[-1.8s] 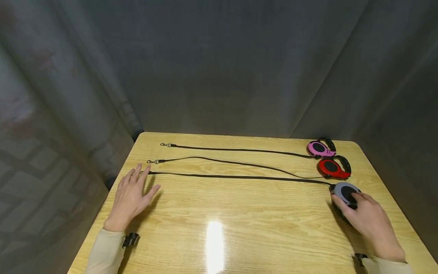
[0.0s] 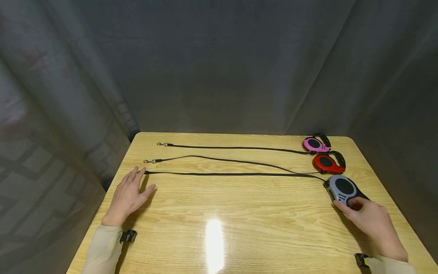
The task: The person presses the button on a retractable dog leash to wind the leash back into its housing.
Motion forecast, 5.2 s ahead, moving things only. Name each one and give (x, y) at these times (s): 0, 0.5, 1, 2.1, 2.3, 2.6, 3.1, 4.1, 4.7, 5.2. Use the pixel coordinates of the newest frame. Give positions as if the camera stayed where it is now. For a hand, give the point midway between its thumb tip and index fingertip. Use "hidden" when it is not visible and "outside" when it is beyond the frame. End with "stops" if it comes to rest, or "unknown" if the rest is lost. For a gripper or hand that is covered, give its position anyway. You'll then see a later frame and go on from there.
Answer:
right hand: (348, 205) (356, 203) (355, 201) (353, 204) (351, 204) (352, 200) (358, 193) (366, 192) (363, 190) (358, 184)

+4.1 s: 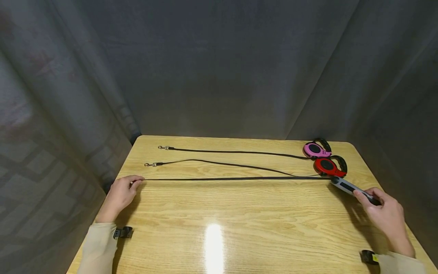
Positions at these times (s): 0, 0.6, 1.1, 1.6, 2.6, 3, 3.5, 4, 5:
gray retractable dog leash: (347, 186) (345, 186) (345, 186) (342, 188) (340, 188) (340, 187) (338, 187) (334, 187) (332, 188)
right hand: (367, 197) (363, 195) (358, 189) (355, 191) (354, 190) (354, 189) (352, 188) (348, 189) (346, 189)

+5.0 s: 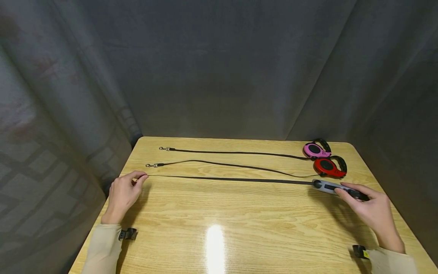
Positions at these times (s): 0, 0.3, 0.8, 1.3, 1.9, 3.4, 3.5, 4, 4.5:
gray retractable dog leash: (331, 188) (329, 188) (327, 187) (326, 187) (323, 188) (318, 187) stops
right hand: (345, 189) (343, 188) (342, 188) (340, 188) (337, 188) (331, 188) stops

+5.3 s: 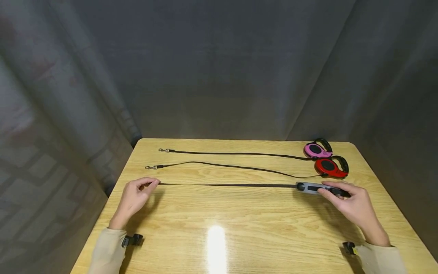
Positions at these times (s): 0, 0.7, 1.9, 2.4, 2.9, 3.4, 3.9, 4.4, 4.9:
gray retractable dog leash: (315, 189) (313, 189) (312, 189) (311, 189) (309, 190) (307, 190) (306, 191) (303, 191) (301, 191)
right hand: (327, 189) (326, 189) (324, 190) (323, 190) (321, 190) (318, 191) (316, 193) (313, 193) (311, 192)

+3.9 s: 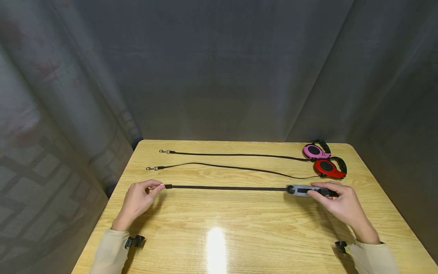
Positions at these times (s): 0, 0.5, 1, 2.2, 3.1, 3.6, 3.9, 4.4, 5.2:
gray retractable dog leash: (305, 191) (302, 191) (300, 191) (296, 192) (291, 193) (290, 193) (289, 192) (286, 193) (281, 195)
left hand: (164, 188) (166, 188) (165, 188) (169, 191) (171, 192) (172, 192) (174, 192) stops
right hand: (315, 192) (312, 192) (310, 192) (304, 193) (299, 194) (298, 194) (296, 194) (294, 194) (289, 195)

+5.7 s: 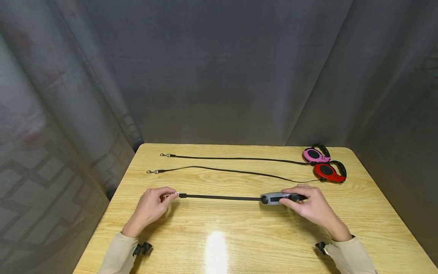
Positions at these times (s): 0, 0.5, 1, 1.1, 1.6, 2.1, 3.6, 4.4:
gray retractable dog leash: (277, 199) (276, 199) (273, 197) (272, 197) (270, 197) (268, 198) (264, 199) (261, 199)
left hand: (179, 197) (181, 197) (184, 196) (184, 196) (184, 197) (185, 197) (187, 199) (190, 199)
right hand: (285, 200) (283, 199) (280, 198) (280, 198) (277, 198) (275, 199) (271, 200) (267, 201)

